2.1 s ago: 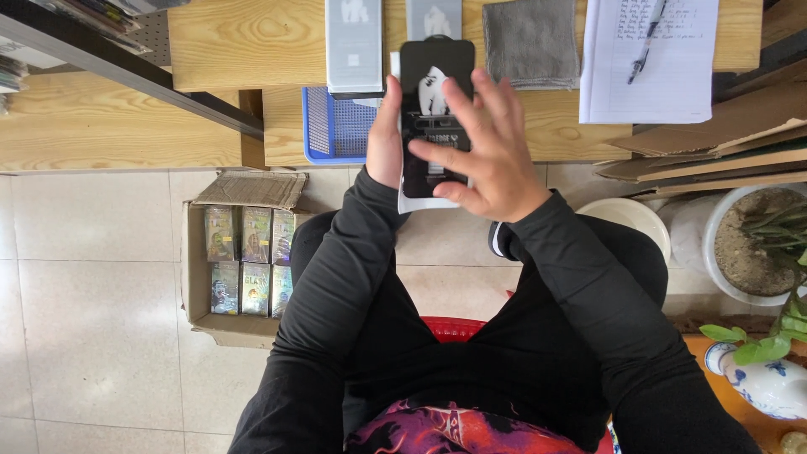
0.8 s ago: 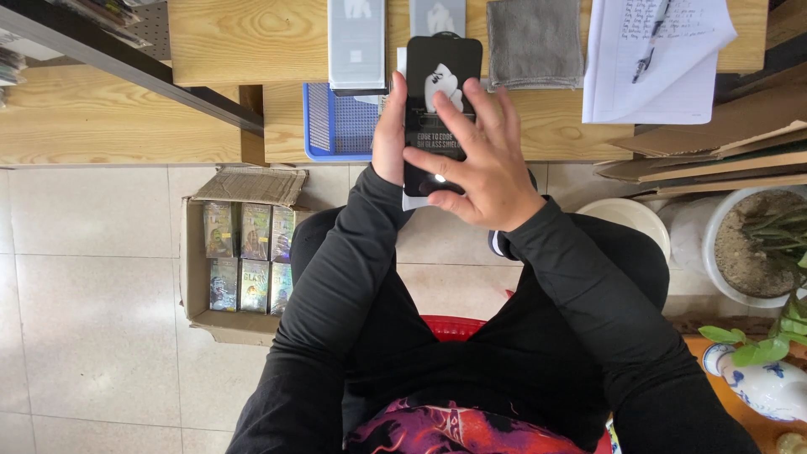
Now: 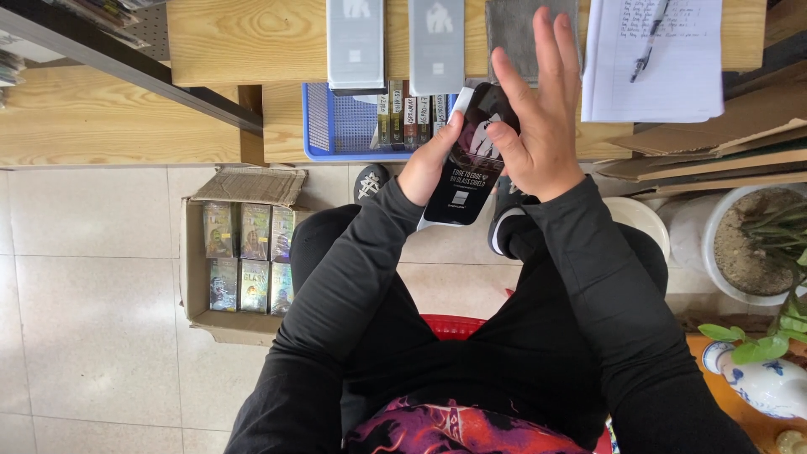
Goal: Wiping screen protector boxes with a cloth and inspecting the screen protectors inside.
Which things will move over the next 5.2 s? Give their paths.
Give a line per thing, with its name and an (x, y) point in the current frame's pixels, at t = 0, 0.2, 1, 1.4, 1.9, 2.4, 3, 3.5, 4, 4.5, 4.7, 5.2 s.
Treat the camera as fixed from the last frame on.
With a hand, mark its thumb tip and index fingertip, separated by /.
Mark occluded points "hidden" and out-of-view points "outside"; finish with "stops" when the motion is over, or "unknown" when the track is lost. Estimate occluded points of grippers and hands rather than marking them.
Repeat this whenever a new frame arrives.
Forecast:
black glass screen protector with gorilla print: (470, 156) (464, 150) (457, 134) (457, 141) (409, 107) (465, 151) (440, 130) (407, 112) (451, 140) (410, 111) (400, 106) (385, 101)
white paper sleeve: (432, 223) (435, 220) (429, 216) (427, 221) (392, 199) (425, 217) (424, 214) (397, 201) (424, 221) (399, 202) (393, 188) (399, 181)
left hand: (461, 112)/(506, 150) (453, 106)/(488, 92) (420, 95)/(480, 101) (429, 96)/(488, 112) (360, 65)/(440, 73) (451, 106)/(496, 106) (407, 88)/(463, 76) (358, 68)/(436, 76) (421, 89)/(470, 92) (360, 70)/(436, 70) (350, 70)/(425, 67) (335, 74)/(405, 58)
right hand: (496, 125)/(497, 54) (466, 157)/(461, 83) (492, 122)/(495, 55) (482, 136)/(480, 66) (410, 242)/(380, 189) (482, 139)/(485, 65) (435, 199)/(409, 134) (424, 241)/(389, 187) (476, 149)/(471, 78) (418, 232)/(388, 180) (414, 241)/(382, 193) (437, 215)/(405, 167)

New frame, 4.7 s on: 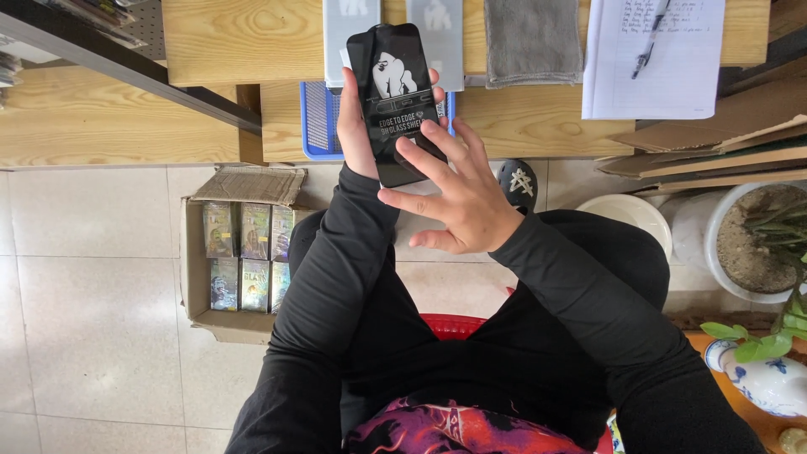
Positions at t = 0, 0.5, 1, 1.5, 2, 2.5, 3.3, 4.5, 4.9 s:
black glass screen protector with gorilla print: (397, 105) (382, 100) (377, 99) (427, 115) (458, 143) (407, 110) (453, 143) (518, 128) (521, 136)
white paper sleeve: (391, 188) (397, 181) (405, 178) (423, 210) (421, 222) (387, 126) (433, 143) (439, 142) (433, 145)
left hand: (346, 69)/(422, 65) (331, 73)/(402, 56) (323, 74)/(396, 52) (379, 81)/(456, 75) (427, 104)/(496, 111) (390, 75)/(406, 80) (441, 109)/(449, 67) (467, 128)/(449, 62) (448, 120)/(462, 66)
right hand: (412, 242)/(379, 194) (435, 216)/(402, 167) (462, 185)/(426, 133) (494, 148)/(469, 89) (530, 136)/(524, 59) (429, 242)/(400, 191) (474, 186)/(440, 134) (580, 68)/(535, 38) (585, 84)/(509, 55)

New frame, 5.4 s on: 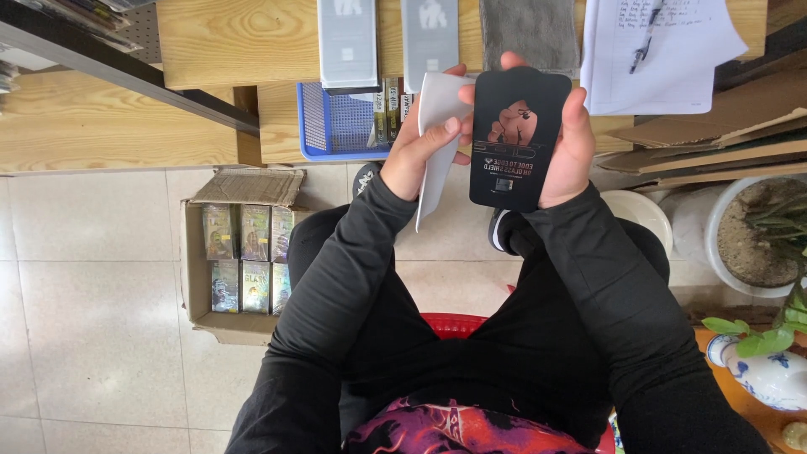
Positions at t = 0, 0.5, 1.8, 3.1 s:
black glass screen protector with gorilla print: (517, 139) (510, 139) (534, 118) (553, 78)
white paper sleeve: (438, 145) (440, 146) (460, 149) (454, 117)
left hand: (458, 121)/(463, 71) (458, 119)/(466, 76) (462, 123)/(470, 139) (455, 119)/(452, 121)
right hand: (578, 92)/(503, 61) (570, 79)/(501, 56) (600, 63)/(551, 22) (650, 44)/(622, 25)

